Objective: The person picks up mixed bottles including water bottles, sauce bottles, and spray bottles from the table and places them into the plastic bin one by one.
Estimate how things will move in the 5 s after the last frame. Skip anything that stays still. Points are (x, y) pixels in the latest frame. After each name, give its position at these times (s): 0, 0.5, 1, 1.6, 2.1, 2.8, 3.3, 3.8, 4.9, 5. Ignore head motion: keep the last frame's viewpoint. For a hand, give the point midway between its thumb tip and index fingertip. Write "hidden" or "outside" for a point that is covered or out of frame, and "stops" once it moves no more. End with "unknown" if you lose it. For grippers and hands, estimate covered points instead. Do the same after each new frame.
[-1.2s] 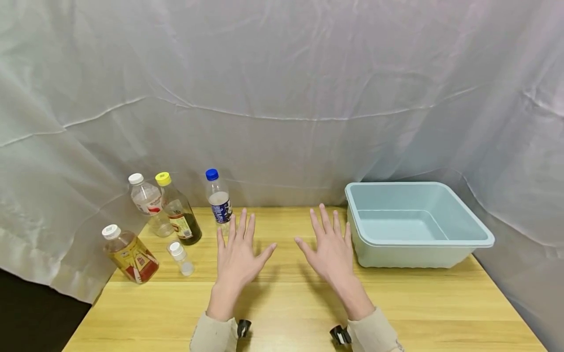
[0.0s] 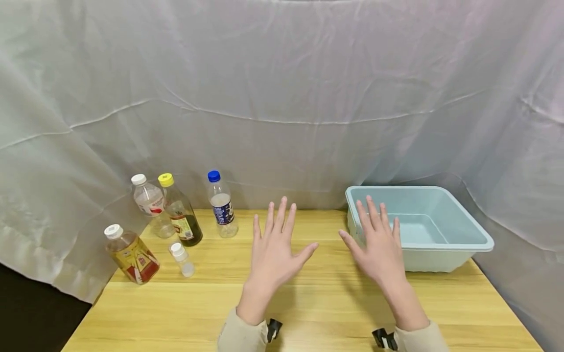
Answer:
light blue plastic bin: (417, 228) (417, 228) (417, 228) (417, 228) (417, 228) (409, 227) (401, 228) (390, 230) (353, 233) (350, 233)
left hand: (307, 224) (331, 221) (355, 222) (378, 225) (380, 225) (373, 227) (365, 228) (353, 230) (313, 234) (309, 235)
right hand: (352, 217) (391, 216) (429, 214) (464, 221) (467, 224) (464, 226) (456, 227) (444, 231) (405, 234) (401, 234)

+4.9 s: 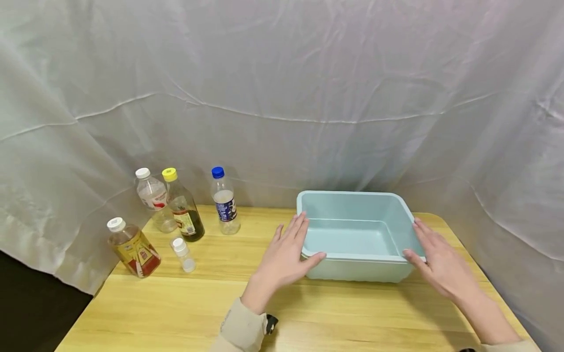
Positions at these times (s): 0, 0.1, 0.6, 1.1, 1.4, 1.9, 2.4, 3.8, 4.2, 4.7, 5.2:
light blue plastic bin: (358, 236) (355, 236) (337, 236) (318, 237) (308, 237) (303, 238) stops
left hand: (317, 234) (312, 235) (293, 236) (273, 236) (263, 236) (257, 237) (259, 237) (218, 181) (220, 182) (225, 187) (224, 187)
right hand: (411, 238) (407, 238) (387, 238) (366, 240) (356, 243) (354, 241) (353, 235) unknown

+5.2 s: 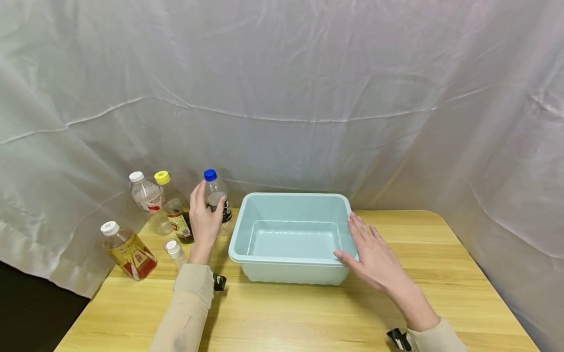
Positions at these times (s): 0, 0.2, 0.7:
blue-capped water bottle: (219, 203) (217, 201) (211, 190)
left hand: (216, 189) (215, 188) (208, 177)

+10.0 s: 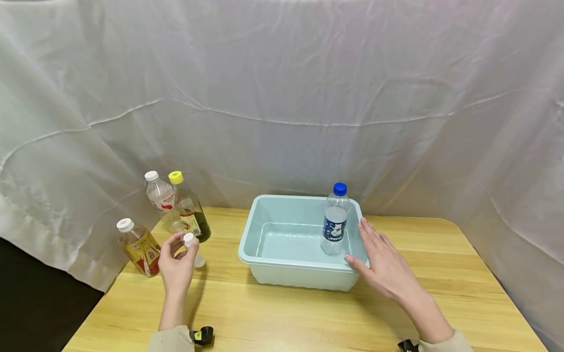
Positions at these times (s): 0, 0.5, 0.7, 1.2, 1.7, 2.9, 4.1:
small clear bottle with white cap: (194, 250) (199, 237) (202, 230) (212, 217) (223, 206) (280, 194) (309, 220)
left hand: (191, 237) (196, 225) (198, 218) (208, 205) (220, 193) (283, 185) (315, 209)

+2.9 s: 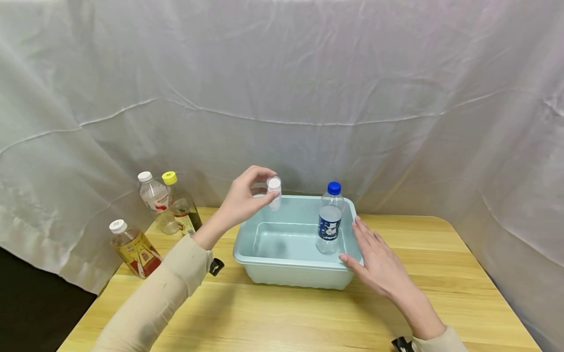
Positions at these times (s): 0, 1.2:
small clear bottle with white cap: (274, 194) (304, 219)
left hand: (278, 185) (310, 208)

